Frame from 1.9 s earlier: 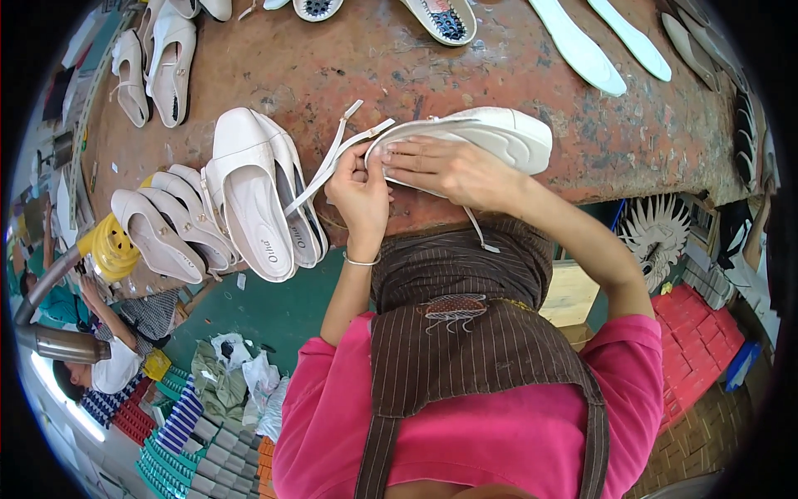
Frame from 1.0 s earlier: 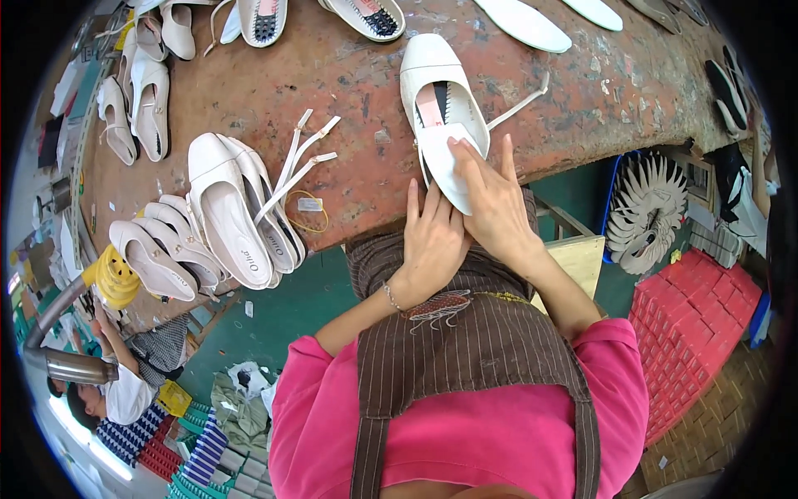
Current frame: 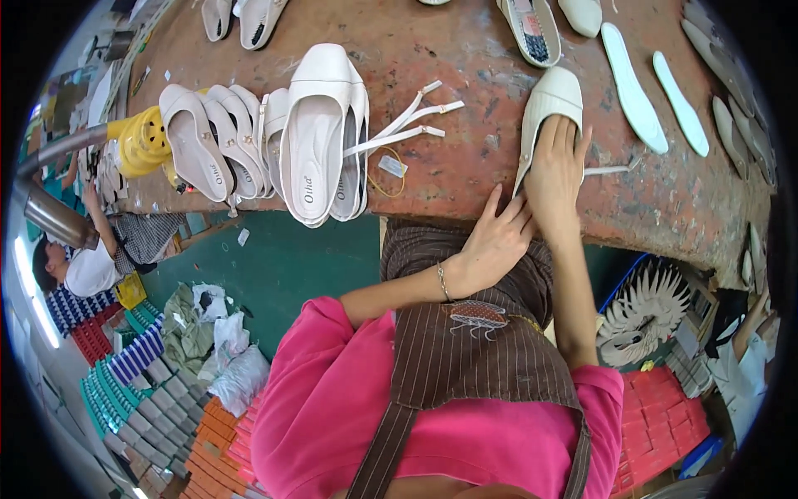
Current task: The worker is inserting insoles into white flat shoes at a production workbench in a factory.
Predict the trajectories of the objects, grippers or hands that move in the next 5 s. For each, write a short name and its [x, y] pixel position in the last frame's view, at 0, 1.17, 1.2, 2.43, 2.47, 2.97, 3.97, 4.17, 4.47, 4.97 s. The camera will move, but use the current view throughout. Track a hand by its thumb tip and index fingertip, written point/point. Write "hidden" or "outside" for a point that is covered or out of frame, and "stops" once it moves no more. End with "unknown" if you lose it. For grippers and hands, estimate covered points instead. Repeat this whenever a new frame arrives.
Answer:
white slingback flat shoe: [549, 135] [284, 122] [283, 127] [269, 133] stops
white slingback flat shoe: [217, 15] [217, 15] [217, 15] [518, 170] [515, 176] [512, 181] [539, 172] [552, 168] [550, 163] [550, 154]
white insole: [632, 90] [621, 115] [620, 117] [669, 186] [672, 188] [514, 187] [541, 173] [551, 196] [541, 198] hidden
left hand: [521, 238]/[533, 212] [290, 200]/[284, 203] [289, 197]/[283, 200] [471, 201]/[491, 190] [468, 203]/[487, 191] [442, 178]/[430, 154] [472, 196]/[465, 197] [507, 234]/[494, 231] [506, 268]/[521, 235] [510, 257]/[525, 230]
right hand: [535, 150]/[554, 121] [611, 102]/[626, 95] [614, 107]/[626, 102] [702, 198]/[685, 166] [688, 195]/[678, 164] [472, 194]/[465, 173] [548, 144]/[554, 132] [569, 161]/[581, 139] [529, 207]/[536, 182] [536, 158]/[553, 137]

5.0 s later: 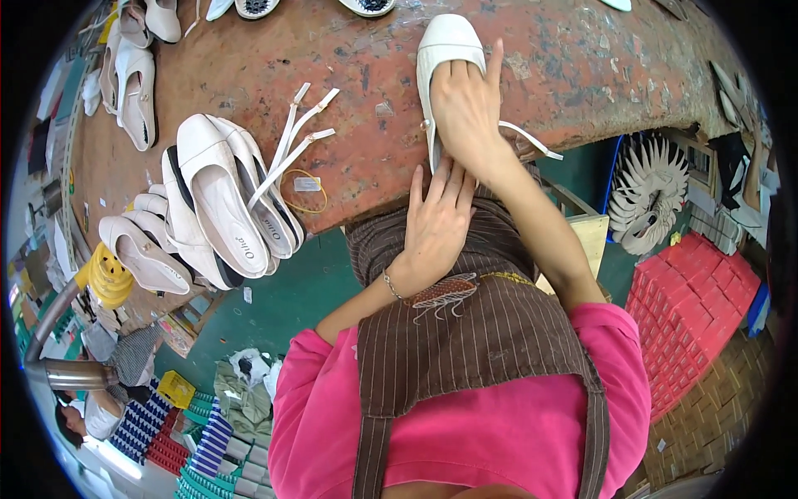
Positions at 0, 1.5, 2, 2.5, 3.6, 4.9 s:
white slingback flat shoe: [451, 90] [163, 190] stops
white slingback flat shoe: hidden [114, 26] [131, 18] hidden [412, 118] [427, 79]
white insole: [617, 4] outside [600, 23] [645, 81] [419, 126] hidden
left hand: [469, 209]/[469, 176] [147, 201]/[147, 216] [164, 37]/[160, 30] [133, 136]/[132, 133] [352, 148]/[345, 143] [458, 199]/[449, 154]
right hand: [442, 100]/[448, 70] outside [599, 41]/[595, 30] [646, 78]/[603, 52] [399, 154]/[378, 142] [432, 92]/[416, 55]

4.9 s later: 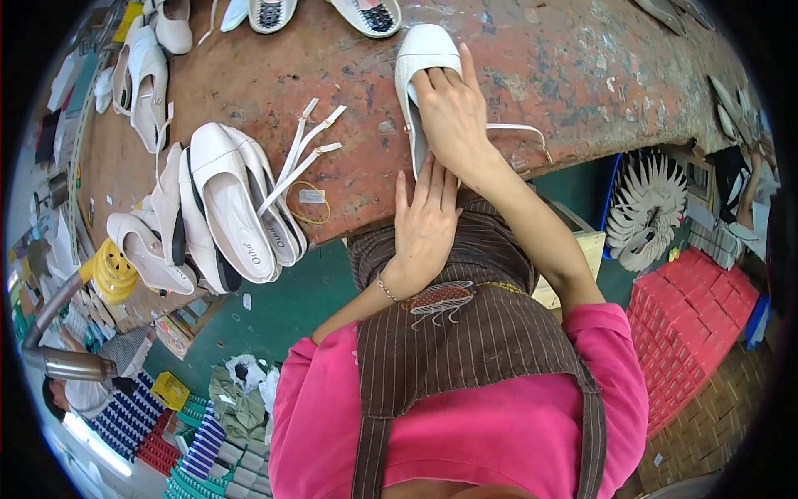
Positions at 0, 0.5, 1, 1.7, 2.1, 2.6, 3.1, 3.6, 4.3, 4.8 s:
white slingback flat shoe: [430, 97] [436, 95] [444, 98] [149, 218] [165, 241] stops
white insole: hidden [435, 88] hidden hidden [153, 243] hidden hidden hidden hidden hidden
white slingback flat shoe: [123, 75] [123, 75] [123, 75] [123, 75] [123, 75] [123, 75] [123, 75] [136, 60] [366, 27] [428, 157]
white insole: outside outside outside outside outside outside outside [620, 70] [631, 119] [482, 157]
white slingback flat shoe: [171, 18] [171, 18] [171, 18] [171, 18] [171, 18] [171, 18] [198, 71] [182, 83] stops
white insole: hidden hidden hidden hidden hidden outside outside [260, 13] stops
white insole: hidden hidden hidden hidden hidden outside outside [286, 36] stops
left hand: [457, 214]/[449, 170] [454, 206]/[452, 171] [458, 201]/[456, 170] [179, 316]/[180, 309] [107, 151]/[103, 155] outside [166, 27]/[165, 16] [135, 100]/[132, 98] [294, 120]/[287, 111] [375, 198]/[336, 171]
right hand: [435, 110]/[421, 73] [433, 115]/[440, 75] [433, 116]/[439, 86] outside outside outside [584, 20]/[589, 8] [632, 67]/[631, 54] [659, 96]/[621, 62] [456, 171]/[439, 153]

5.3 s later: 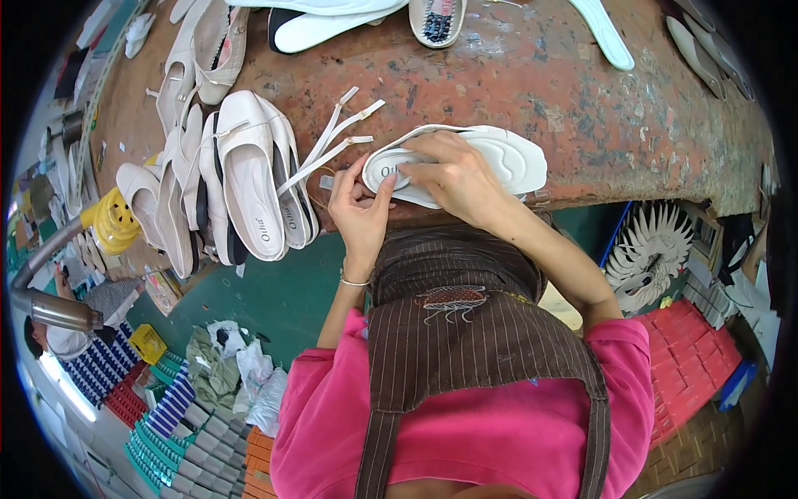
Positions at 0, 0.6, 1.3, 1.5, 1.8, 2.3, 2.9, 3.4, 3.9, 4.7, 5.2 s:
white slingback flat shoe: [451, 160] [454, 163] [492, 124] [482, 113] [487, 113] [488, 110] [477, 108] [136, 167] [205, 189] stops
white insole: [456, 166] [455, 168] [494, 174] [472, 144] [486, 125] hidden hidden hidden hidden [213, 210] [213, 210]
white slingback flat shoe: outside outside outside outside outside outside outside outside outside [484, 155] [479, 155]
white insole: [603, 30] [603, 30] [603, 30] [603, 30] [603, 30] [603, 30] [603, 30] outside [626, 134] [586, 164] [488, 162]
left hand: [390, 175]/[370, 154] [372, 159]/[372, 161] [487, 231]/[487, 201] [478, 232]/[479, 192] [479, 225]/[478, 194] [481, 221]/[481, 193] [491, 206]/[486, 168] [206, 225]/[195, 216] outside [453, 218]/[477, 208] [409, 148]/[396, 119]
right hand: [420, 180]/[408, 169] [435, 195]/[416, 178] [488, 197]/[489, 181] [477, 140]/[480, 102] [479, 135]/[484, 116] [477, 124]/[485, 90] [478, 115]/[476, 99] [581, 20]/[596, 7] [656, 146]/[645, 112] [604, 198]/[607, 163] [455, 165]/[449, 145]

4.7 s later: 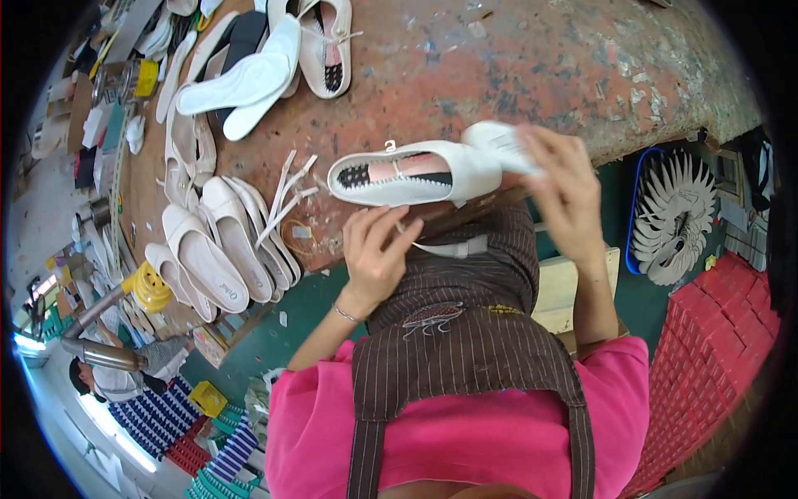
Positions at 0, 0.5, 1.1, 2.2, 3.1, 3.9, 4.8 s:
white slingback flat shoe: [415, 175] [418, 175] [420, 171] [439, 130] [445, 124] [168, 268] [176, 270]
white insole: [505, 147] [398, 182] [401, 173] hidden hidden hidden hidden
white slingback flat shoe: [194, 143] [194, 143] [194, 143] [194, 143] [194, 143] [194, 143] [321, 137]
white insole: [232, 84] [232, 84] [232, 84] [232, 84] [232, 84] [234, 66] [526, 23]
white insole: [262, 100] [262, 100] [262, 100] [262, 100] [262, 100] [279, 89] [513, 54]
left hand: [403, 240]/[419, 225] [355, 188]/[341, 166] [347, 171]/[349, 166] [461, 241]/[448, 198] [460, 225]/[451, 189] [180, 270]/[177, 276] [271, 188]/[276, 179]
right hand: [532, 176]/[525, 137] [391, 192]/[378, 177] [385, 197]/[361, 188] [433, 153]/[431, 116] [438, 127]/[440, 102] [282, 75]/[280, 53] [522, 23]/[499, 24]

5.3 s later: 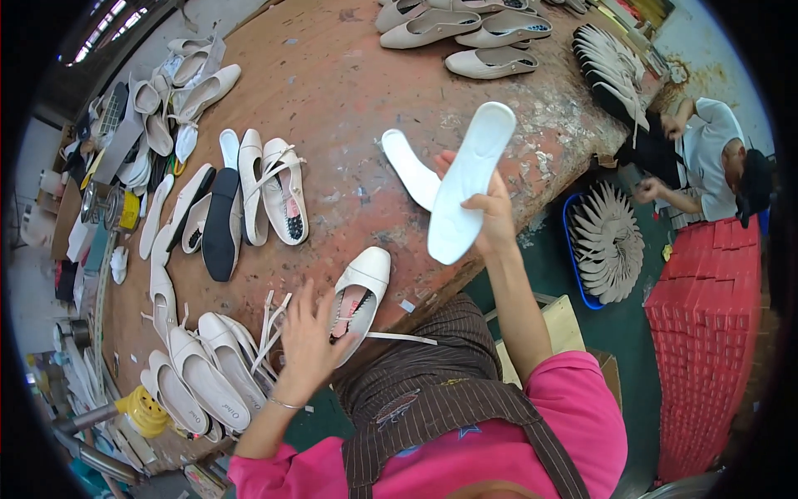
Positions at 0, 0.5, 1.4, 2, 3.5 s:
white slingback flat shoe: [353, 306] [364, 292] [356, 292] [357, 279] [370, 265]
white insole: [471, 182] [404, 273] [360, 291] [358, 281] hidden
left hand: [350, 336]/[331, 291] [324, 331]/[327, 301] [315, 312]/[312, 310] [328, 322]/[325, 326] [403, 338]/[397, 314]
right hand: [465, 200]/[462, 148] [402, 286]/[378, 256] [351, 311]/[332, 303] [360, 273]/[353, 253] [361, 281]/[355, 256]

